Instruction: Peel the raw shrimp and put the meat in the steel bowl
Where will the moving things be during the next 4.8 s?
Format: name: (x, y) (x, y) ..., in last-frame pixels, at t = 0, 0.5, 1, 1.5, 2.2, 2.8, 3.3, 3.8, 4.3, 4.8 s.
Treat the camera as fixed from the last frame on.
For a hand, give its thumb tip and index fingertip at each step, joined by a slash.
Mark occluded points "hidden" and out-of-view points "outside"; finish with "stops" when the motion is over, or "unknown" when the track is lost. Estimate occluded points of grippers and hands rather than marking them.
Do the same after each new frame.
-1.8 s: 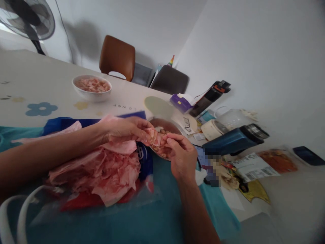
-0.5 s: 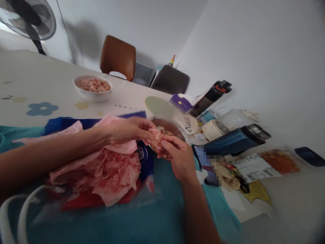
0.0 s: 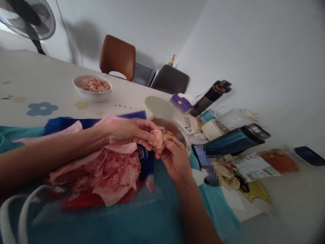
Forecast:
pale pink piece of flesh being peeled: (157, 140) (154, 142) (151, 145) (152, 145) (148, 149) (141, 152) (134, 154) stops
left hand: (157, 139)/(158, 136) (159, 143)/(157, 142) (152, 146)/(154, 143) (152, 150)/(153, 146) (148, 145)/(149, 148) (139, 152)/(141, 155) (133, 151)/(134, 155) (132, 150)/(137, 152) (135, 152)/(138, 155) (135, 155)/(133, 159)
right hand: (161, 140)/(162, 142) (160, 141)/(159, 142) (157, 141)/(156, 143) (157, 143)/(164, 144) (156, 143)/(160, 145) (139, 153)/(141, 155) (137, 153)/(136, 152) (132, 154)/(133, 156) (135, 158)/(136, 156) (139, 153)/(142, 150)

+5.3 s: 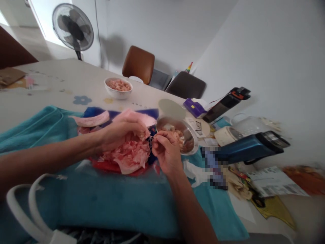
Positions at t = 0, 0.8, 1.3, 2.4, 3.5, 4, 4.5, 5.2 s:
pale pink piece of flesh being peeled: (144, 134) (146, 134) (147, 136) (145, 136) (133, 143) hidden hidden (119, 151)
left hand: (146, 132)/(147, 134) (149, 133)/(151, 136) (148, 133)/(151, 135) (148, 139)/(150, 141) (138, 140)/(130, 145) (135, 138)/(130, 143) unknown
right hand: (156, 136)/(158, 136) (179, 128)/(176, 127) (149, 140)/(149, 140) (156, 137)/(153, 136) (175, 131)/(173, 132) (171, 129)/(165, 133) (126, 152)/(128, 151) (153, 138)/(155, 136)

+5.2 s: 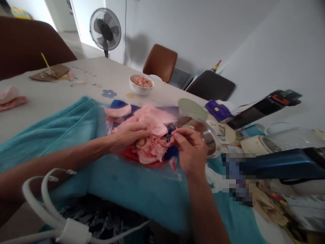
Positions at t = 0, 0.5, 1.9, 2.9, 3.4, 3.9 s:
pale pink piece of flesh being peeled: (142, 142) hidden (154, 137) (149, 135) (148, 135) (150, 139)
left hand: (153, 132)/(146, 138) (152, 130)/(145, 137) (155, 137)/(159, 130) (155, 139)/(153, 136) (149, 139)/(154, 133) (151, 146)/(154, 137)
right hand: (175, 133)/(177, 132) (202, 131)/(199, 130) (156, 137)/(154, 139) (152, 138)/(152, 140) (151, 137)/(150, 139) (152, 140)/(153, 141)

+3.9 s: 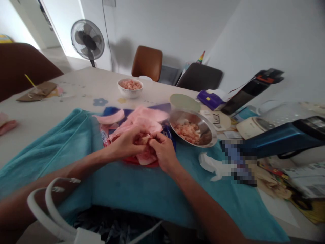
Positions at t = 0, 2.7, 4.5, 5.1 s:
pale pink piece of flesh being peeled: (146, 140) (153, 138) (155, 137) (157, 131)
right hand: (148, 141)/(149, 141) (162, 132)/(161, 127) (161, 131)/(161, 131) (159, 134)/(160, 130)

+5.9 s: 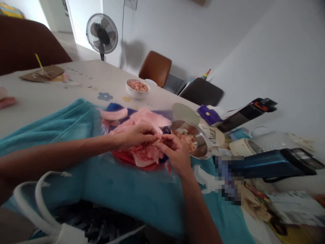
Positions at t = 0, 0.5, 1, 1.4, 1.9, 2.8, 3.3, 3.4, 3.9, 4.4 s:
right hand: (157, 143)/(160, 138) (160, 143)/(158, 142) (160, 140)/(159, 143) (163, 140)/(163, 141) (162, 137)/(160, 143) (159, 139)/(159, 140) (159, 139)/(158, 139) (157, 141)/(158, 140) (162, 141)/(163, 141) (192, 134)/(189, 132)

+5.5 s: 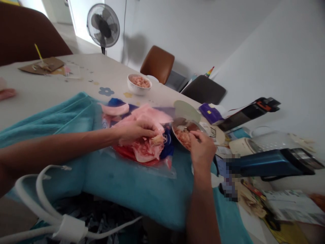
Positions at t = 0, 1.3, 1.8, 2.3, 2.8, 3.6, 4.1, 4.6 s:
pale pink piece of flesh being peeled: (158, 140) (159, 136) (159, 142) (158, 141) (157, 136) (155, 139) (148, 142) (147, 138)
left hand: (161, 136)/(154, 139) (162, 134)/(154, 138) (163, 138)/(155, 143) (162, 136)/(155, 142) (159, 133)/(158, 136) (156, 138)/(148, 140) (151, 136)/(149, 139) (155, 134)/(147, 135)
right hand: (191, 133)/(189, 131) (179, 137)/(177, 138) (190, 131)/(187, 130) (165, 139)/(161, 140) (157, 139)/(159, 135) (155, 140)/(154, 141) (155, 138)/(153, 144) (153, 131)/(153, 136)

